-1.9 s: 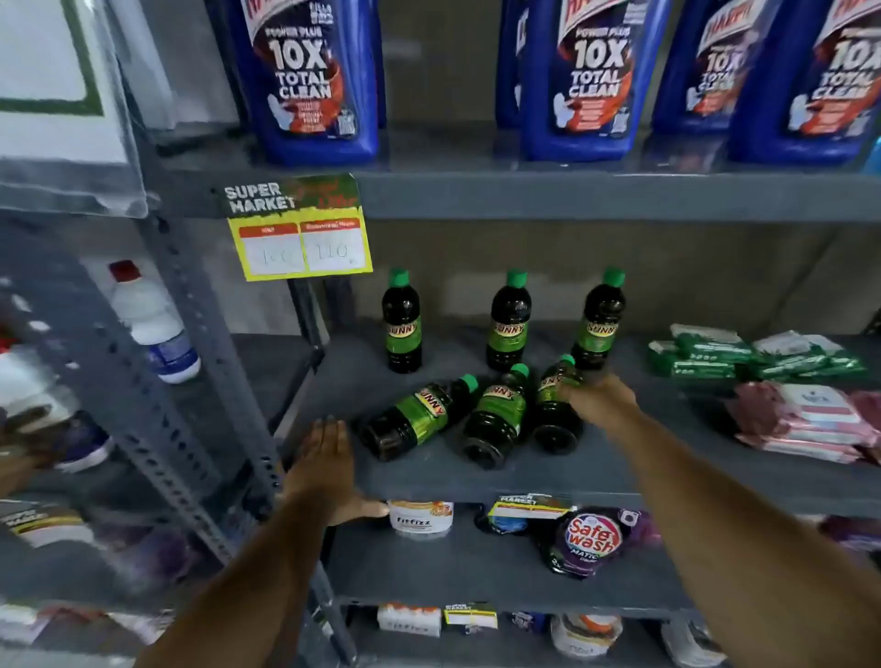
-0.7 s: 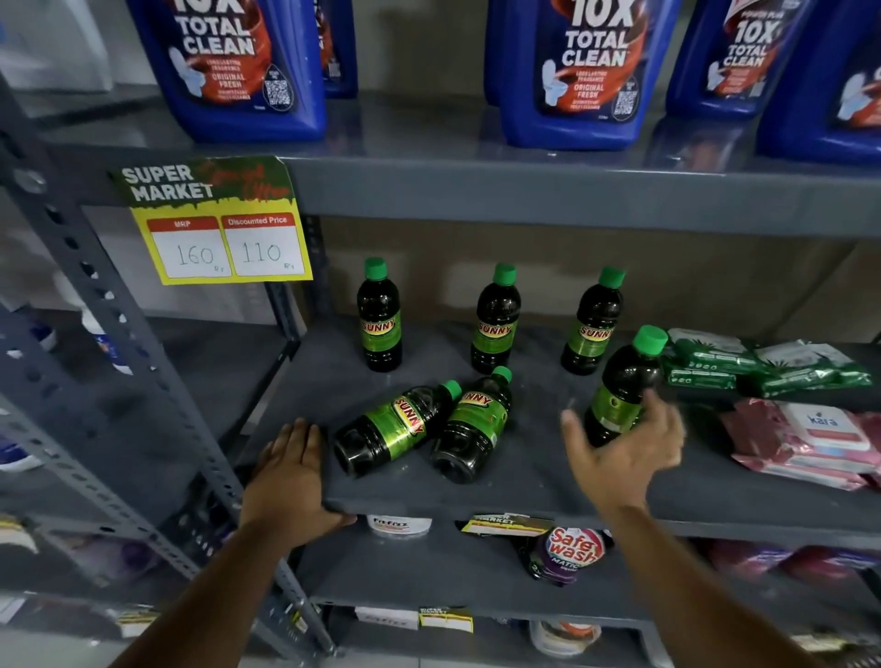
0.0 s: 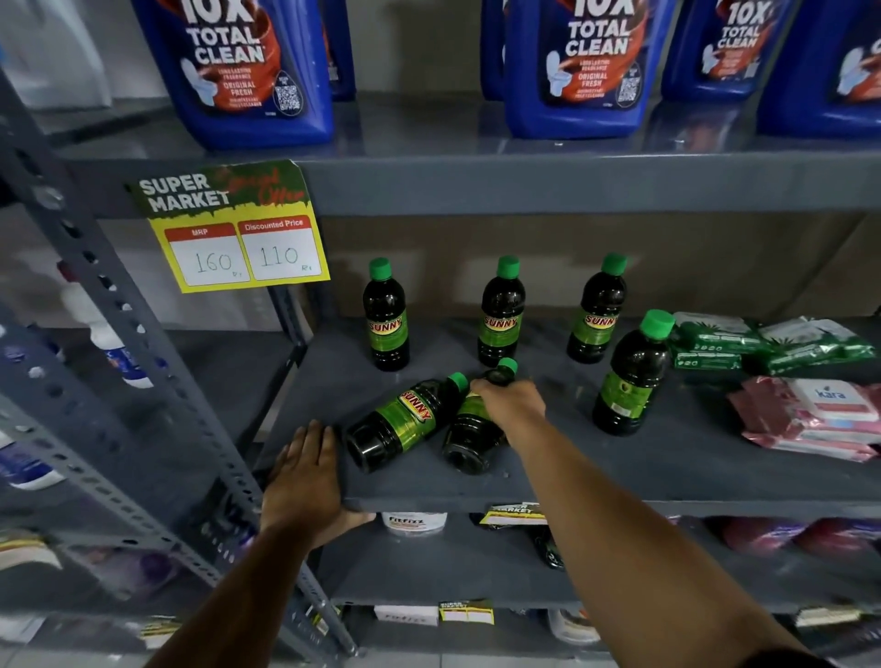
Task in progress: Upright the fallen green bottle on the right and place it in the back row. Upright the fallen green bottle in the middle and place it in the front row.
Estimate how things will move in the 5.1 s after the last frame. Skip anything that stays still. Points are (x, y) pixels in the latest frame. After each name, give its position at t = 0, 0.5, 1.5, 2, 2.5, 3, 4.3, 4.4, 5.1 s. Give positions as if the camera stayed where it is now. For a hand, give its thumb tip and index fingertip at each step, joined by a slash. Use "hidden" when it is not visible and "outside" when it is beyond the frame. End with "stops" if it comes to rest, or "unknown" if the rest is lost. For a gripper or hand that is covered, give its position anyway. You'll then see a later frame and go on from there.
dark bottle with green cap and label: (478, 419) (522, 373) stops
dark bottle with green cap and label: (405, 421) (405, 421) (401, 423) (405, 416) (386, 366) (386, 371) (382, 389) (378, 396) (367, 422)
left hand: (381, 513)/(326, 423) (380, 512)/(326, 424) (357, 496)/(325, 420) (354, 494)/(325, 419) (350, 495)/(325, 419) stops
right hand: (469, 379)/(494, 393) (496, 370)/(548, 343) (412, 384)/(460, 404) (391, 376)/(425, 396) (352, 371)/(401, 335) (345, 404)/(417, 347) (370, 449)/(400, 409) (366, 456)/(397, 418) (365, 475)/(390, 431)

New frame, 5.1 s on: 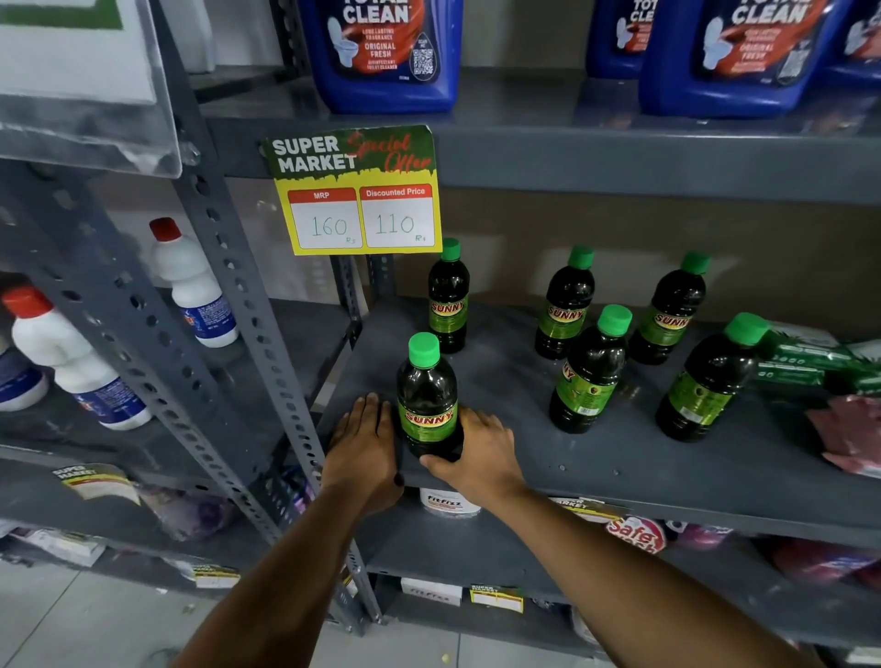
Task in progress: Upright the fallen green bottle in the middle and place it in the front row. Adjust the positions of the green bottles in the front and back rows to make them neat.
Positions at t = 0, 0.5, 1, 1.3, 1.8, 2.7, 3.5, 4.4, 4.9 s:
dark bottle with green cap and label: (710, 379) (710, 379) (710, 379) (710, 379) (710, 379) (710, 379) (711, 380) (714, 391) (722, 427)
dark bottle with green cap and label: (589, 372) (589, 372) (592, 365) (585, 364) (581, 390) (584, 416) stops
right hand: (423, 452)/(447, 412) (423, 461)/(445, 419) (539, 396)/(614, 384) (543, 408)/(596, 377) (550, 446)/(586, 408) (653, 419)/(739, 418) (655, 414)/(710, 404) (660, 436)/(711, 425) (664, 475)/(713, 456)

